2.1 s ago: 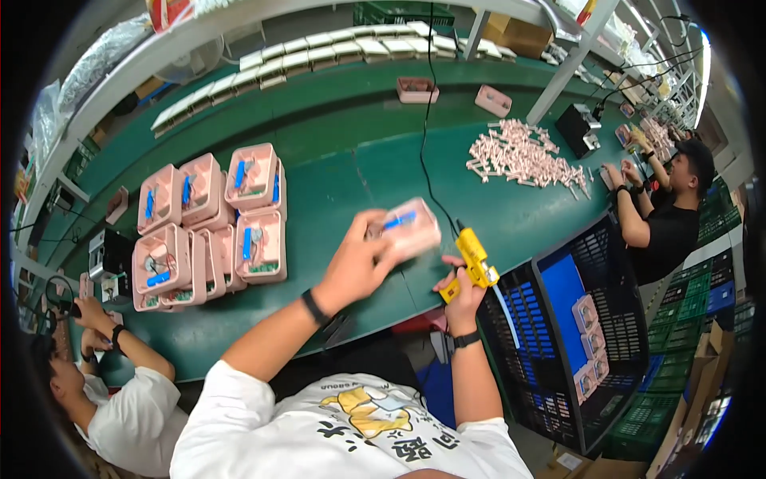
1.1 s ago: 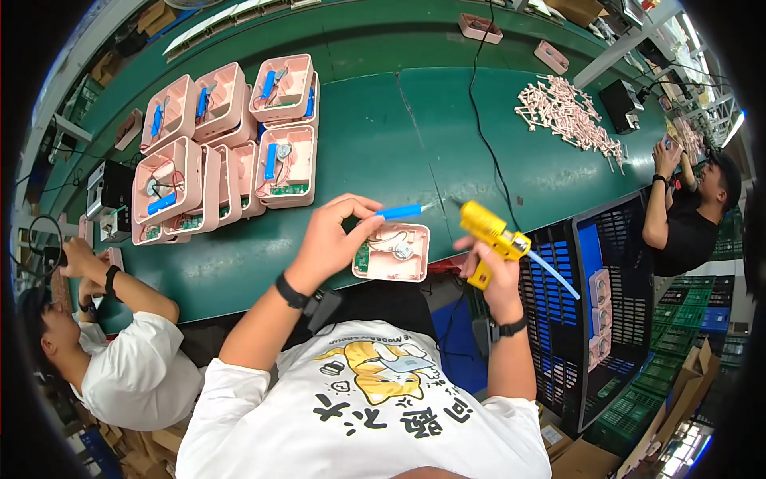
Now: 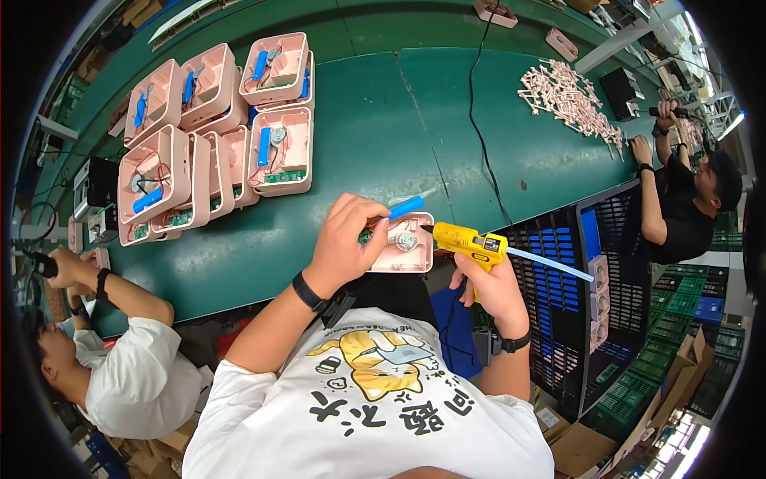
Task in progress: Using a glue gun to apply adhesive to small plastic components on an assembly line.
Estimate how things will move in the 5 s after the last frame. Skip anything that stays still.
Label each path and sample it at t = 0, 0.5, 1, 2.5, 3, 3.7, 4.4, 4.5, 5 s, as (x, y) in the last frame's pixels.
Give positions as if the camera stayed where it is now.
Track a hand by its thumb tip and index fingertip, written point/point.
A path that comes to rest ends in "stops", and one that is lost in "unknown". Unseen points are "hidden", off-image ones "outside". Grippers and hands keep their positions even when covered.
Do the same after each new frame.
yellow glue gun: (469, 244) (466, 246) (465, 244) (475, 243) (470, 250) (471, 260) (458, 254) (446, 253) (436, 254)
blue cylindrical battery: (403, 207) (402, 220) (401, 219) (405, 227) stops
left hand: (383, 219)/(380, 214) (388, 225)/(390, 217) (386, 224)/(388, 215) (391, 230)/(389, 221) (389, 223)/(391, 211) (386, 229)/(389, 221) (382, 227)/(388, 211) (378, 228)/(387, 205) (371, 244)/(390, 209)
right hand: (458, 256)/(451, 248) (452, 258)/(449, 251) (453, 255)/(448, 246) (464, 254)/(454, 242) (458, 260)/(452, 249) (456, 271)/(453, 260) (446, 269)/(440, 254) (435, 267)/(427, 251) (426, 270)/(420, 264)

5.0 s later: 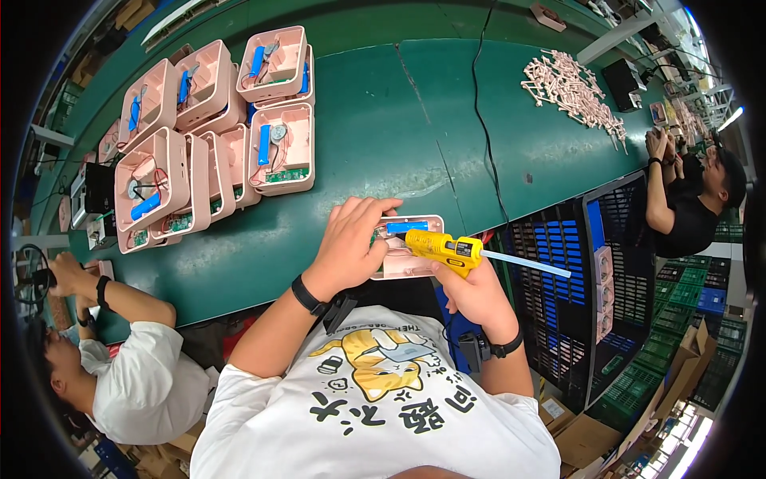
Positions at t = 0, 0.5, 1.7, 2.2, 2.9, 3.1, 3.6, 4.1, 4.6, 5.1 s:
yellow glue gun: (444, 249) (478, 222) (531, 185) (531, 183) (530, 183) (531, 185) (429, 235) (407, 229) (455, 232) (457, 229)
pink plastic housing: (405, 247) (403, 248) outside stops
pink plastic housing: (281, 147) (281, 147) (341, 170) (383, 230) (385, 228) (386, 233) stops
blue cylindrical battery: (264, 144) (264, 144) (324, 156) (384, 208) (386, 207) (390, 211) (344, 181) (353, 184) (373, 200) (386, 206)
left hand: (378, 240)/(396, 203) (369, 234)/(377, 213) (336, 214)/(330, 205) (366, 222)/(357, 217) (367, 218)/(363, 213) (375, 215)/(371, 206) (354, 197)/(345, 190) (357, 200)/(347, 190) (362, 211)/(362, 193) (375, 221)/(374, 207)
right hand: (434, 266)/(428, 259) (462, 235)/(449, 222) (522, 185)/(505, 182) (520, 184)/(506, 180) (518, 184)/(506, 181) (518, 188)/(505, 184) (420, 250)/(416, 244) (400, 246)/(398, 238) (443, 244)/(438, 233) (444, 243)/(440, 237)

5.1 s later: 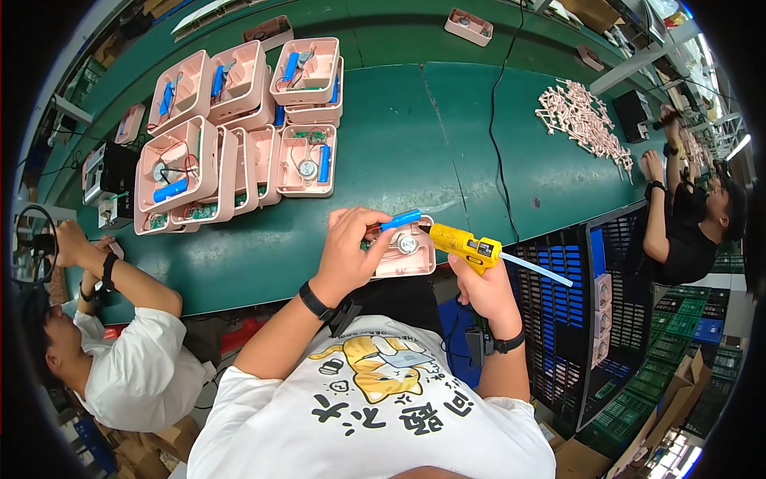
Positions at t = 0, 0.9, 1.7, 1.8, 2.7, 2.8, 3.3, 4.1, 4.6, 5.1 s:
yellow glue gun: (466, 247) (467, 245) (467, 252) (467, 251) (431, 247) (431, 249) (426, 238) (520, 206) stops
pink plastic housing: (400, 247) (399, 247) (398, 246) (398, 245) (395, 246) (395, 247) (395, 246) (443, 51) (483, 18) (483, 18)
pink plastic housing: (268, 32) (268, 32) (268, 32) (268, 32) (268, 32) (268, 32) (268, 32) (268, 32) (329, 6) (382, 9)
blue cylindrical battery: (401, 219) (406, 228) (401, 227) (401, 224) (394, 225) (393, 226) (385, 226) (437, 40) (473, 13) (473, 13)
left hand: (389, 232)/(390, 219) (386, 226)/(386, 208) (385, 228)/(385, 219) (385, 229)/(386, 219) (367, 243)/(387, 216) (368, 243)/(386, 216) (366, 242)/(383, 216) (413, 85)/(405, 65) (356, 31)/(340, 20) (396, 40)/(374, 23)
right hand: (452, 258)/(449, 253) (454, 254)/(449, 244) (453, 263)/(450, 257) (452, 261)/(451, 251) (422, 264)/(417, 257) (422, 267)/(415, 256) (419, 255)/(415, 243) (513, 210)/(502, 205) (500, 216)/(495, 210) (501, 217)/(497, 210)

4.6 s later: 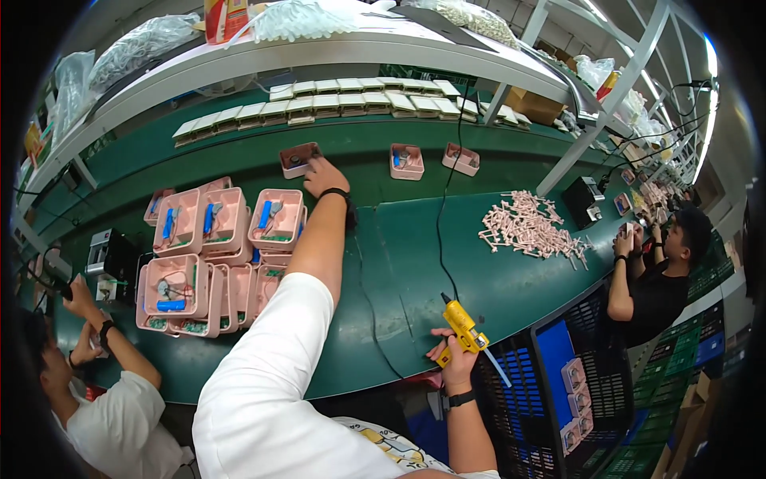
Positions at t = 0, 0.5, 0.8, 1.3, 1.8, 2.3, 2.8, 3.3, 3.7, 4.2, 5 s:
yellow glue gun: (463, 328) (465, 328) (464, 323) (476, 327) (477, 321) (475, 325) (472, 325) (472, 323) (471, 322) (475, 327) (467, 321)
pink plastic housing: (300, 159) (339, 167) (328, 176) (393, 304) (316, 378) (324, 376) (336, 382) (400, 209) (435, 186) stops
pink plastic housing: (215, 186) (215, 186) (215, 186) (215, 186) (215, 186) (215, 186) (215, 186) (215, 186) (215, 186) (215, 186) (336, 179)
left hand: (329, 169)/(316, 157) (361, 179)/(343, 162) (354, 185)/(336, 174) (403, 299)/(391, 290) (326, 364)/(319, 358) (332, 369)/(335, 352) (345, 396)/(371, 351) (391, 225)/(388, 198) (399, 228)/(401, 221) (332, 165)/(304, 162) (349, 189)/(340, 178)
right hand: (450, 336)/(445, 330) (451, 337)/(447, 330) (451, 333)/(447, 328) (463, 334)/(460, 323) (465, 328)/(460, 320) (464, 332)/(458, 324) (461, 334)/(454, 326) (460, 331)/(454, 324) (458, 335)/(454, 326) (459, 336)/(456, 327) (454, 332)/(453, 323)

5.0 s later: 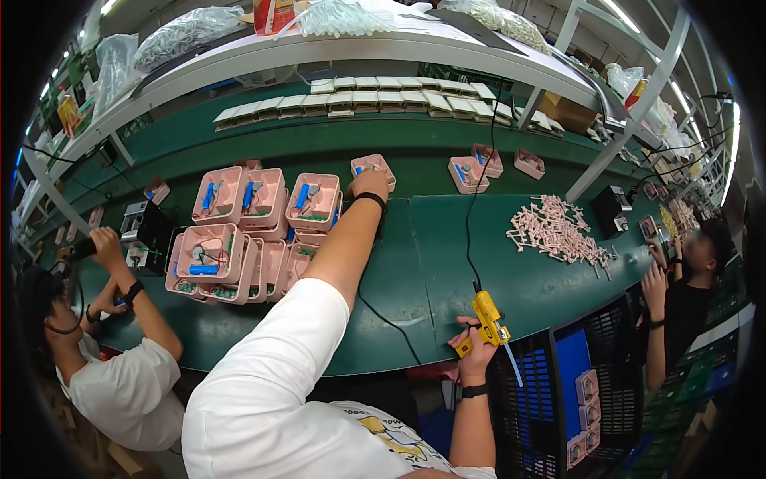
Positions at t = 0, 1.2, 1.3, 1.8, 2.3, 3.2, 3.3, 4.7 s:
yellow glue gun: (487, 320) (484, 325) (471, 330) (375, 351) (382, 352) (409, 360) (410, 359) (402, 361)
pink plastic housing: (373, 171) (339, 349) (341, 348) (344, 350) (344, 350) (344, 350) (344, 350) (338, 347)
blue cylindrical battery: (359, 171) (332, 342) (334, 340) (320, 305) (313, 303) (325, 324) stops
left hand: (385, 185)/(376, 174) (332, 328)/(327, 323) (331, 330)/(326, 325) (323, 324)/(323, 324) (326, 327)/(320, 326) (337, 340)/(328, 336) (338, 341)/(329, 336) (335, 333)/(340, 326)
right hand: (473, 329)/(473, 320) (471, 334)/(468, 327) (462, 340)/(457, 335) (369, 363)/(367, 352) (370, 366)/(371, 359) (393, 370)/(395, 363) (394, 369)/(396, 363) (387, 370)/(388, 362)

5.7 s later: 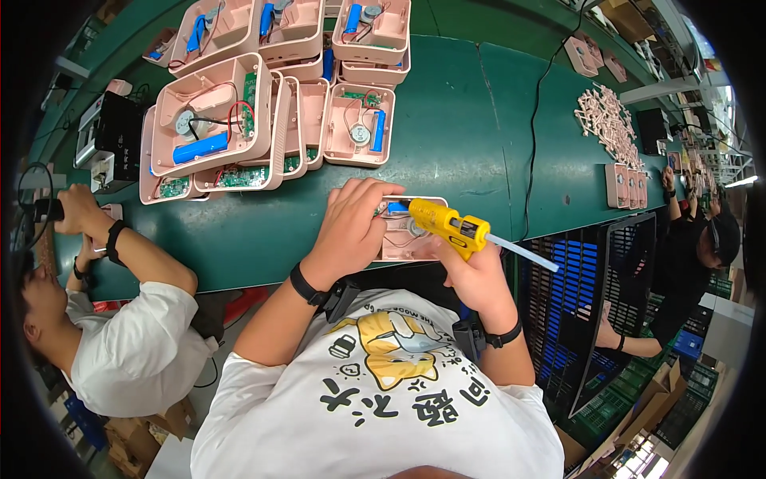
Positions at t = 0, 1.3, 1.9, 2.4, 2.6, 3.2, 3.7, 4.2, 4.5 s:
yellow glue gun: (449, 226) (547, 206) (536, 216) (524, 226) (488, 226) (461, 216) (490, 225) (492, 232) (495, 227)
pink plastic housing: (408, 229) (594, 47) stops
pink plastic housing: (359, 125) (363, 127) (425, 215) stops
blue cylindrical battery: (401, 207) (592, 42) stops
blue cylindrical battery: (378, 131) (380, 136) (427, 196) (428, 195) (405, 161) (384, 150) (432, 191) (433, 200) (432, 200)
left hand: (377, 219)/(399, 193) (394, 201)/(385, 156) (410, 204)/(409, 183) (419, 201)/(414, 192) (413, 177)/(404, 172) (389, 166)/(386, 152) (418, 197)/(430, 180) (421, 208)/(423, 191) (414, 199)/(417, 185)
right hand: (436, 242)/(430, 231) (541, 207)/(529, 204) unknown

